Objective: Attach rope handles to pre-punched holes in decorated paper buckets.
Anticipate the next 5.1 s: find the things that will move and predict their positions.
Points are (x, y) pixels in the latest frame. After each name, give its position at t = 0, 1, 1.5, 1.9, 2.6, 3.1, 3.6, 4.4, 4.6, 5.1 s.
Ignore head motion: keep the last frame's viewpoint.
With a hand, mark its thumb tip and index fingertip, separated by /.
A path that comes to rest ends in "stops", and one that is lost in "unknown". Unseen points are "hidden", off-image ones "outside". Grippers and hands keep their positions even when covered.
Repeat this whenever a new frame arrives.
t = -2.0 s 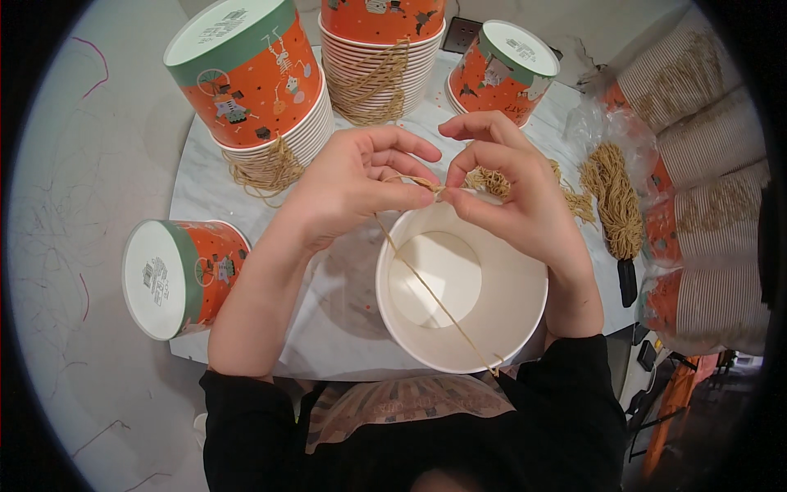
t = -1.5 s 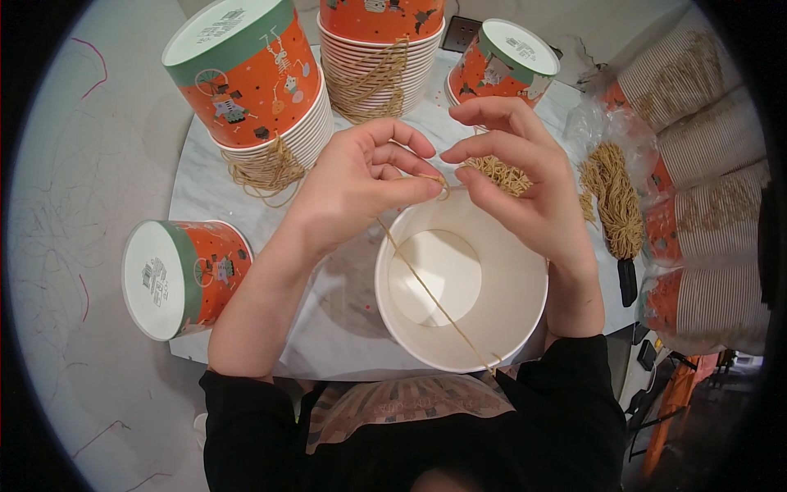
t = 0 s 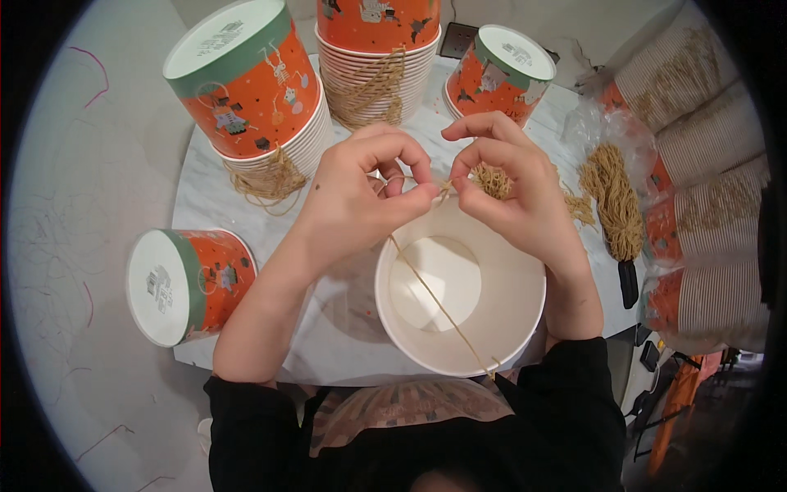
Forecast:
orange and green paper bucket: (459, 288) (457, 286) (460, 286) (464, 291) (460, 300) (458, 299) stops
tan rope handle: (416, 273) (408, 274) (412, 273) (409, 277) (402, 295) (413, 285) (409, 290) (408, 296) (410, 293) (438, 289)
left hand: (432, 195)/(426, 182) (429, 188)/(430, 173) (429, 187)/(428, 168) (431, 206)/(430, 185) (393, 220)/(394, 202) (411, 208)/(414, 193) (413, 212)/(409, 204) (422, 202)/(427, 208) stops
right hand: (461, 189)/(467, 179) (455, 181)/(458, 170) (453, 197)/(458, 189) (461, 191)/(461, 183) (453, 197)/(447, 191) (450, 202)/(440, 168) (442, 215)/(438, 188) (455, 226)/(456, 211) (438, 232)/(453, 211) (447, 214)/(457, 205)

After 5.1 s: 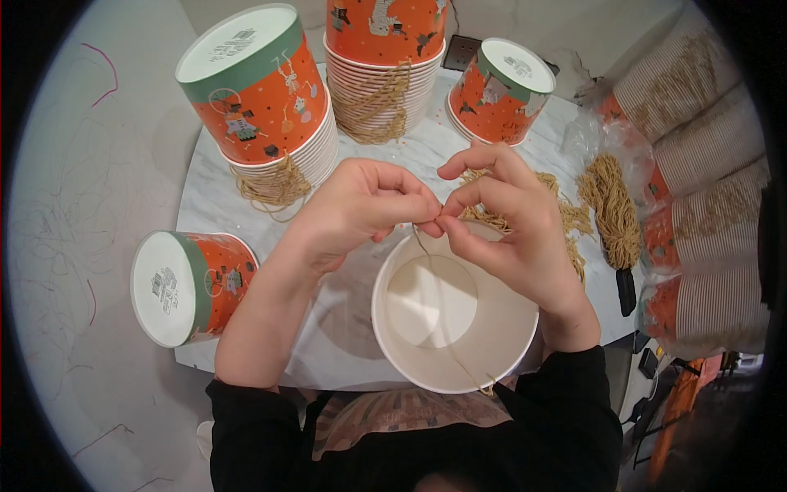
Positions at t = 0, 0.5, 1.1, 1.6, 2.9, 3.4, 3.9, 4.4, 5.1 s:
orange and green paper bucket: (455, 307) (455, 307) (454, 308) (452, 308) (453, 305) (454, 280) (468, 301) (471, 310) (460, 300)
tan rope handle: (440, 295) (450, 291) (431, 298) (429, 298) (426, 299) (443, 271) (458, 288) (451, 301) (446, 287)
left hand: (429, 206)/(432, 214) (431, 208)/(424, 203) (426, 214)/(425, 206) (420, 215)/(428, 213) (419, 211)/(417, 205) (424, 181)/(425, 170) (431, 199)/(428, 185) (439, 217)/(445, 191) (423, 193)/(419, 188)
right hand: (450, 224)/(460, 214) (449, 217)/(452, 206) (445, 218)/(448, 202) (442, 221)/(449, 205) (441, 229)/(442, 213) (456, 191)/(460, 180) (460, 199)/(464, 188) (455, 215)/(472, 203) (444, 211)/(457, 198)

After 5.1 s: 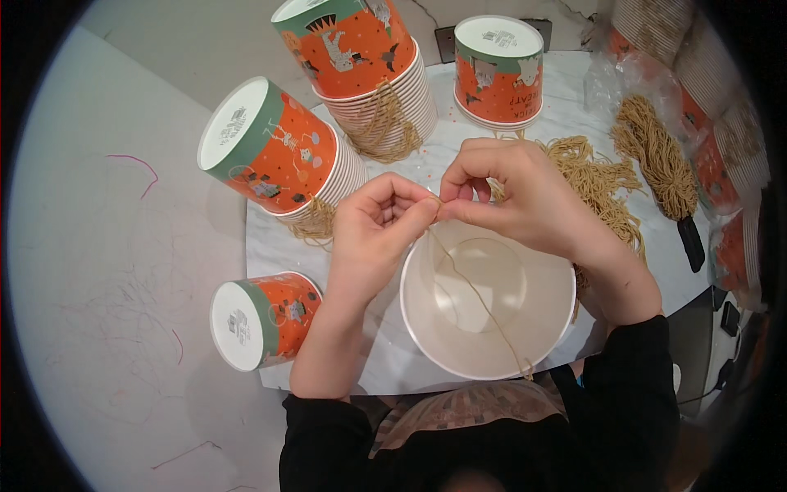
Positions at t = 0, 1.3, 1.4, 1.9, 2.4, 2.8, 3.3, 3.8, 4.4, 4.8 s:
tan rope handle: (471, 285) (471, 296) (471, 295) (474, 293) (470, 302) (470, 295) (464, 303) (463, 295) stops
left hand: (430, 201)/(427, 198) (414, 213)/(415, 213) (413, 212)/(412, 214) (435, 220)/(434, 213) (422, 234)/(416, 233) (428, 216)/(432, 208) (421, 232)/(420, 216) (414, 218)/(402, 199) (406, 223)/(417, 221) (421, 213)/(420, 215)
right hand: (451, 214)/(461, 197) (451, 226)/(460, 212) (456, 221)/(466, 209) (460, 220)/(466, 208) (467, 230)/(478, 217) (453, 225)/(462, 207) (448, 217)/(455, 205) (446, 225)/(448, 212) (445, 219)/(449, 210) (449, 217)/(455, 205)

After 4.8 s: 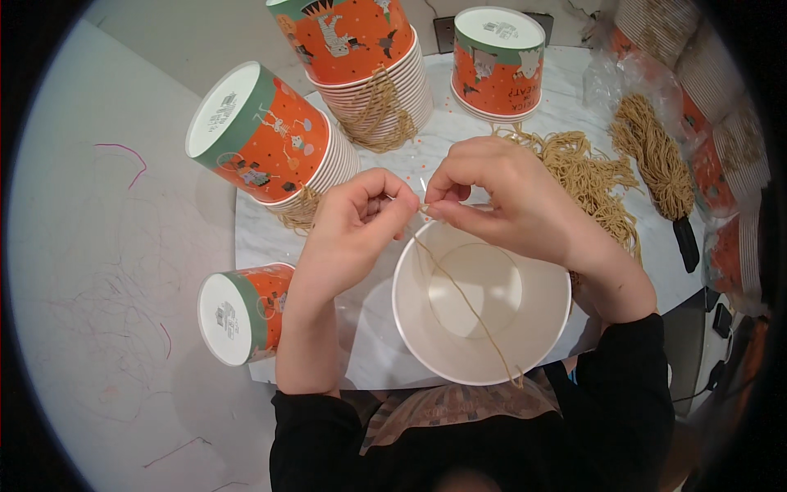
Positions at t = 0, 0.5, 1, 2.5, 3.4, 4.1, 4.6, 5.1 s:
orange and green paper bucket: (481, 299) (480, 298) (481, 291) (478, 286) (455, 313) (442, 305) (444, 305) (436, 311)
tan rope handle: (457, 288) (459, 282) (453, 282) (420, 247) (413, 270) (392, 297) (395, 298) (402, 329)
left hand: (416, 204)/(415, 206) (416, 186)/(416, 192) (415, 187)/(411, 195) (371, 161)/(340, 160) (377, 174)/(373, 161) (347, 229)/(365, 231) (335, 237)/(355, 240) (415, 238)/(414, 221)
right hand: (446, 208)/(451, 196) (447, 215)/(452, 200) (440, 201)/(446, 192) (442, 192)/(437, 195) (422, 205)/(424, 221) (423, 204)/(422, 213) (425, 209)/(423, 221) (449, 151)/(443, 165)

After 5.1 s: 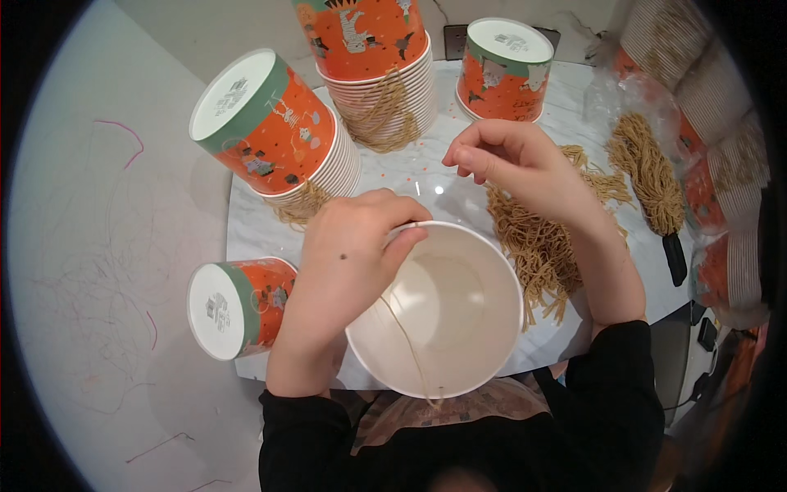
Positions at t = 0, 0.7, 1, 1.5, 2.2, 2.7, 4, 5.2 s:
orange and green paper bucket: (435, 310) (459, 227) (455, 303) (433, 323) (437, 261) (400, 147) (270, 49) (248, 120)
tan rope handle: (401, 326) (399, 277) (404, 313) (375, 319) (375, 297) (257, 202) (264, 182) (258, 158)
left hand: (419, 236)/(418, 220) (408, 234)/(406, 230) (430, 253)/(417, 268) (444, 262)/(405, 241) (394, 180)/(366, 176) (371, 137)/(386, 138) (186, 190)/(230, 125) (205, 119)/(215, 127)
right hand: (459, 154)/(451, 167) (508, 334)/(517, 328) (473, 253)/(467, 245) (450, 255)/(452, 236) (520, 332)/(466, 162) (539, 265)/(551, 19) (358, 148)/outside (241, 129)/(297, 27)

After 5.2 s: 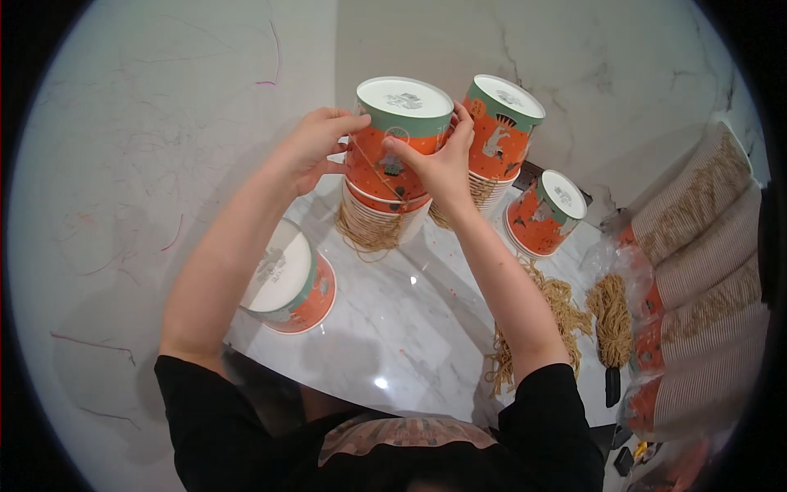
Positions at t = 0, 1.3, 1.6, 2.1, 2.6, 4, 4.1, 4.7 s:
tan rope handle: (376, 172) (377, 211) hidden hidden hidden hidden hidden hidden
orange and green paper bucket: (547, 212) (547, 212) (547, 212) (547, 213) (564, 227) (701, 227) (667, 213) (462, 244)
short stack of orange paper buckets: (541, 219) (541, 219) (541, 219) (541, 221) (551, 246) (543, 212) stops
left hand: (368, 115)/(360, 124) (334, 141)/(318, 149) (342, 186)/(329, 171) (448, 318)/(444, 307) (533, 259)/(525, 252) (514, 225)/(510, 223) (513, 225)/(511, 221) (456, 291)/(452, 263)
right hand: (384, 143)/(457, 105) (374, 159)/(453, 120) (463, 178)/(508, 142) (554, 228)/(567, 213) (600, 240)/(610, 231) (709, 310)/(713, 294) (692, 285)/(690, 270) (528, 264)/(535, 265)

